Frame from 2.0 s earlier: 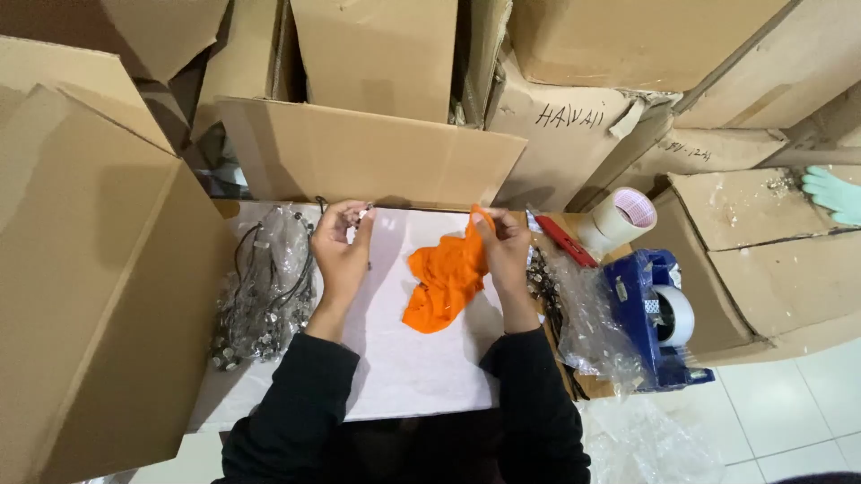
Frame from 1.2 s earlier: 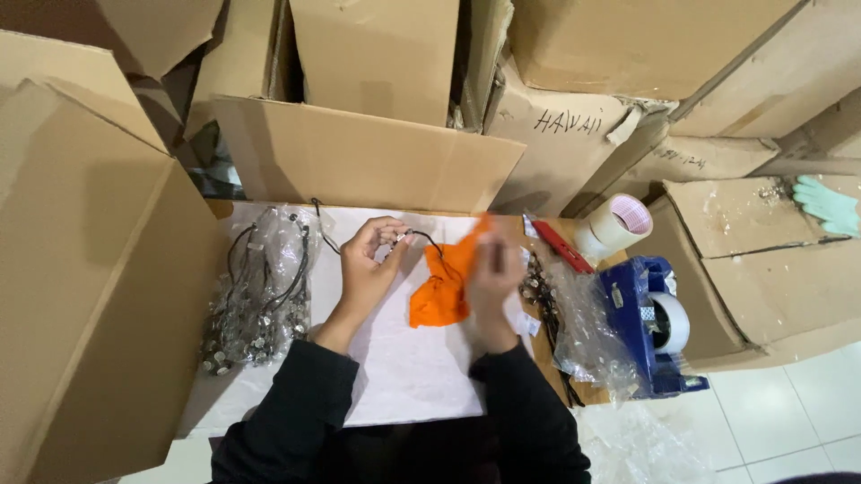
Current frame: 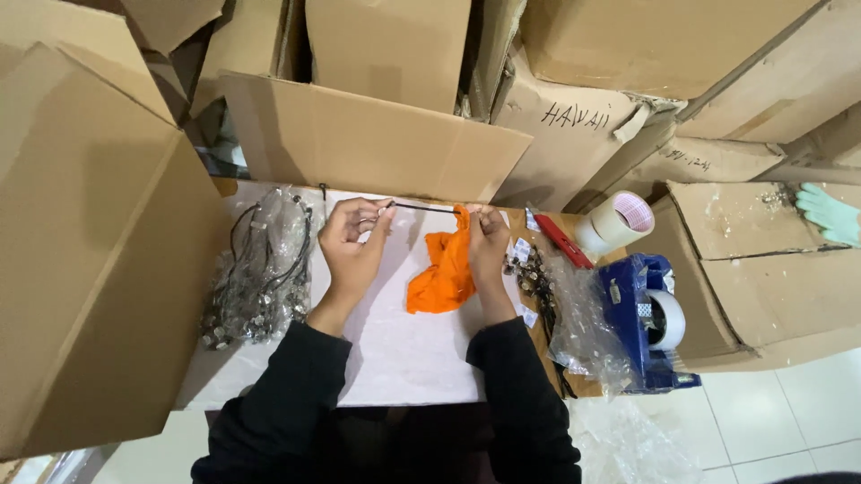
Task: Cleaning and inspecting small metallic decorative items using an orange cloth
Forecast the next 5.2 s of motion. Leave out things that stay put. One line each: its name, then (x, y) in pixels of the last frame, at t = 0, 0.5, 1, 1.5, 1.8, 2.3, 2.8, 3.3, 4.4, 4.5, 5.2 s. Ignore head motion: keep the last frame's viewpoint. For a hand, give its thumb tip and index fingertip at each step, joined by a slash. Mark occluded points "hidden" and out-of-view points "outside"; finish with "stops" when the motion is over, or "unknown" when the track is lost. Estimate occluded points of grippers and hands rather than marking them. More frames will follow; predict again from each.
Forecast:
orange cloth: (444, 269) (438, 271) (425, 269) (440, 266) (444, 266) (424, 273) (423, 271) (419, 270) (437, 271) (435, 273) (431, 266)
black cord necklace with metal charms: (382, 210) (391, 289) (382, 342) (368, 280) (372, 260) (384, 255) (374, 245) (374, 250) (338, 225) (336, 223) (344, 223)
left hand: (391, 210)/(374, 211) (416, 294)/(417, 284) (414, 342)/(408, 339) (379, 285)/(368, 277) (360, 267)/(364, 261) (395, 256)/(404, 243) (392, 242)/(388, 228) (388, 244)/(394, 235) (353, 217)/(344, 204) (351, 214)/(342, 203) (351, 222)/(347, 209)
right hand: (472, 216)/(468, 214) (450, 235)/(445, 230) (361, 315)/(340, 306) (398, 285)/(390, 269) (397, 256)/(395, 251) (420, 237)/(412, 228) (429, 235)/(419, 226) (399, 250)/(396, 232) (437, 238)/(431, 228) (436, 245)/(429, 232) (440, 232)/(431, 220)

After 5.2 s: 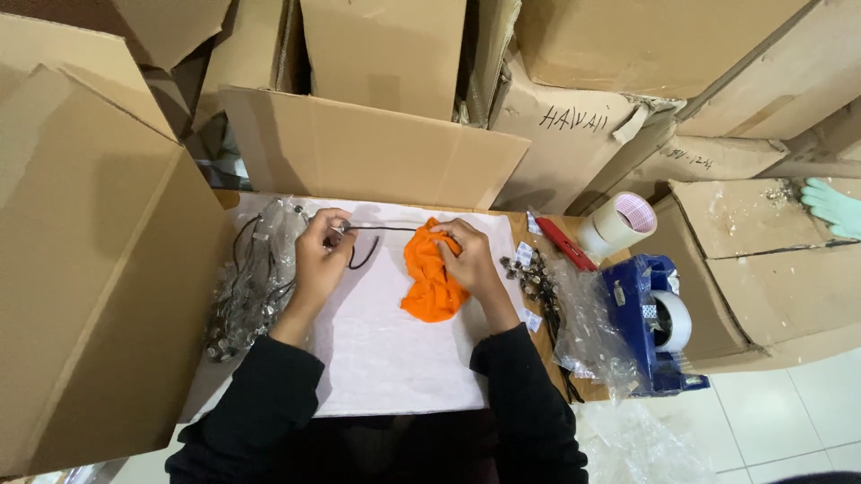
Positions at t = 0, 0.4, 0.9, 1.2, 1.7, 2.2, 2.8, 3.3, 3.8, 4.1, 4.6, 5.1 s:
orange cloth: (432, 274) (429, 274) (444, 267) (468, 260) (468, 262) (435, 268) (417, 280) (417, 282) (421, 276) (420, 284) (424, 275) (419, 284)
black cord necklace with metal charms: (344, 234) (365, 252) (370, 258) (377, 268) (368, 280) stops
left hand: (352, 233)/(347, 220) (378, 254)/(371, 260) (386, 260)/(369, 263) (378, 265)/(368, 270) (370, 260)/(355, 256) (386, 248)/(384, 247) (396, 253)/(398, 252) (395, 255)/(397, 261) (398, 258)/(398, 264) (393, 260)/(391, 268) (398, 257)/(400, 257) (399, 260)/(400, 260)
right hand: (440, 239)/(431, 228) (442, 243)/(429, 232) (472, 222)/(467, 210) (537, 226)/(537, 218) (541, 218)/(525, 219) (447, 225)/(444, 211) (403, 255)/(402, 235) (403, 256)/(400, 243) (437, 236)/(426, 230) (406, 255)/(395, 247) (437, 238)/(430, 225) (406, 252)/(401, 245)

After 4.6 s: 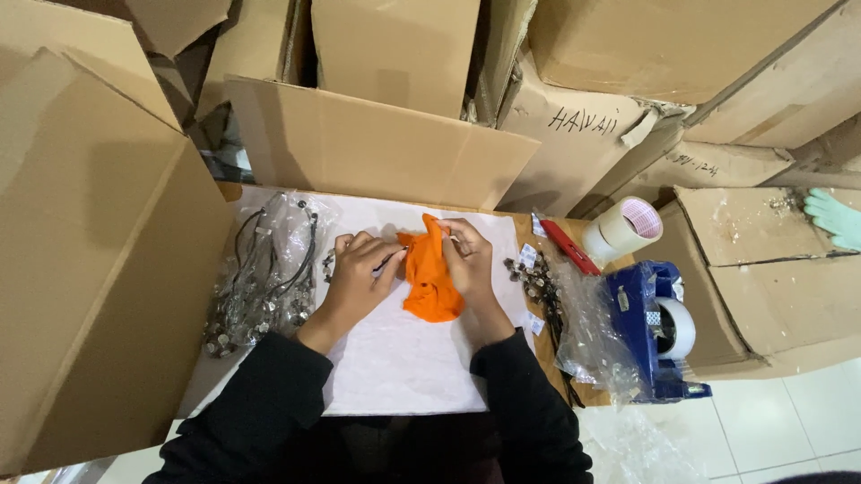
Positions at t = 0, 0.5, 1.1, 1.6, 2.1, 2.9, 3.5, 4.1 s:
orange cloth: (429, 273) (424, 282) (429, 274) (421, 281) (455, 257) (445, 278) (448, 261) (428, 276)
left hand: (404, 254)/(405, 254) (405, 257)/(406, 257) (401, 255)/(403, 254) (400, 256)/(402, 254) (392, 242)/(391, 234) (396, 256)/(398, 245) (385, 247)/(392, 241) (396, 248)/(402, 242)
right hand: (443, 236)/(436, 223) (412, 250)/(406, 243) (441, 238)/(437, 227) (409, 249)/(406, 236) (520, 211)/(526, 205) (434, 241)/(431, 235) (482, 234)/(476, 205) (412, 251)/(413, 229)

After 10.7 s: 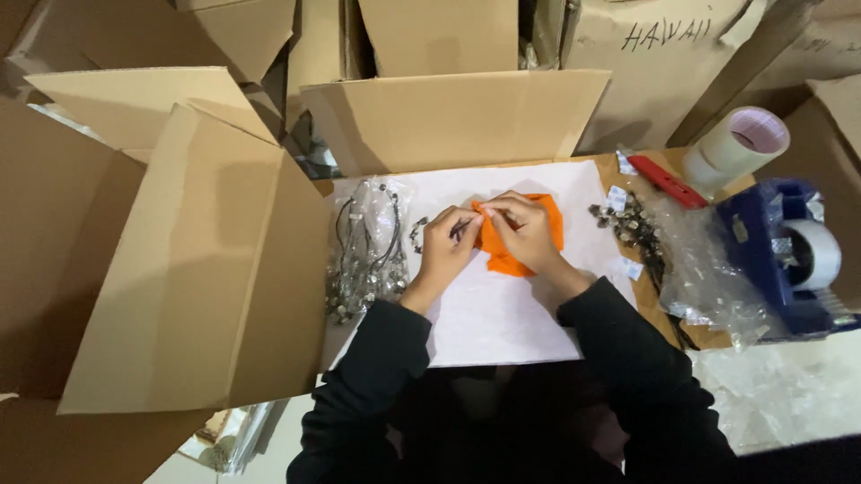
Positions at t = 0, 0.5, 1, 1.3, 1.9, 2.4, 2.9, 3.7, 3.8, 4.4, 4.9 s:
orange cloth: (509, 239) (524, 219) (508, 236) (505, 237) (509, 238) (514, 237) (546, 210) (545, 221) stops
black cord necklace with metal charms: (452, 233) (450, 234) (449, 230) (447, 231) (446, 230) (451, 230) (446, 234) (457, 241) (457, 240) (472, 239) (473, 240)
left hand: (481, 216)/(481, 219) (467, 211)/(468, 207) (475, 215)/(476, 212) (476, 212)/(478, 212) (470, 213)/(476, 219) (473, 216)/(479, 221) (453, 205)/(458, 201) (455, 208)/(460, 202) (451, 208)/(455, 200) (467, 213)/(469, 204) (477, 218)/(477, 212)
right hand: (489, 209)/(481, 206) (553, 172)/(555, 159) (480, 216)/(476, 202) (486, 208)/(482, 203) (480, 216)/(476, 206) (486, 220)/(487, 214) (612, 160)/(616, 155) (514, 216)/(510, 214) (511, 197)/(513, 198) (503, 208)/(518, 177) (488, 218)/(487, 203)

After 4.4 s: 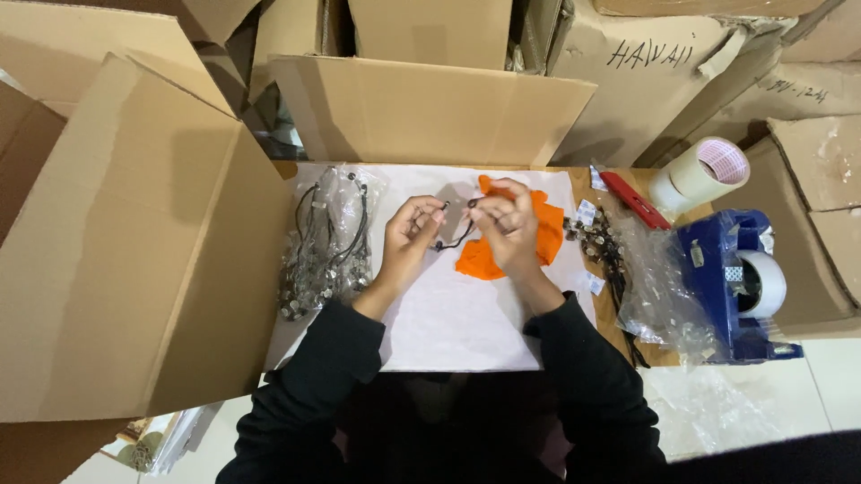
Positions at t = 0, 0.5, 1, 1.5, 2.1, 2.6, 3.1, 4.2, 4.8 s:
black cord necklace with metal charms: (440, 243) (441, 244) (445, 246) (441, 246) (442, 248) (447, 248) (453, 245) (456, 233) (449, 233)
left hand: (438, 216)/(440, 206) (447, 222)/(448, 215) (452, 223)/(449, 218) (448, 219)/(450, 217) (444, 219)/(448, 218) (446, 217)/(448, 216) (453, 217)/(447, 209) (455, 228)/(448, 221) (424, 200)/(415, 198)
right hand: (475, 214)/(493, 184) (458, 223)/(459, 207) (456, 223)/(451, 213) (456, 224)/(451, 217) (455, 220)/(450, 215) (457, 222)/(454, 213) (461, 221)/(453, 212) (465, 240)/(463, 223) (704, 319)/(714, 301)

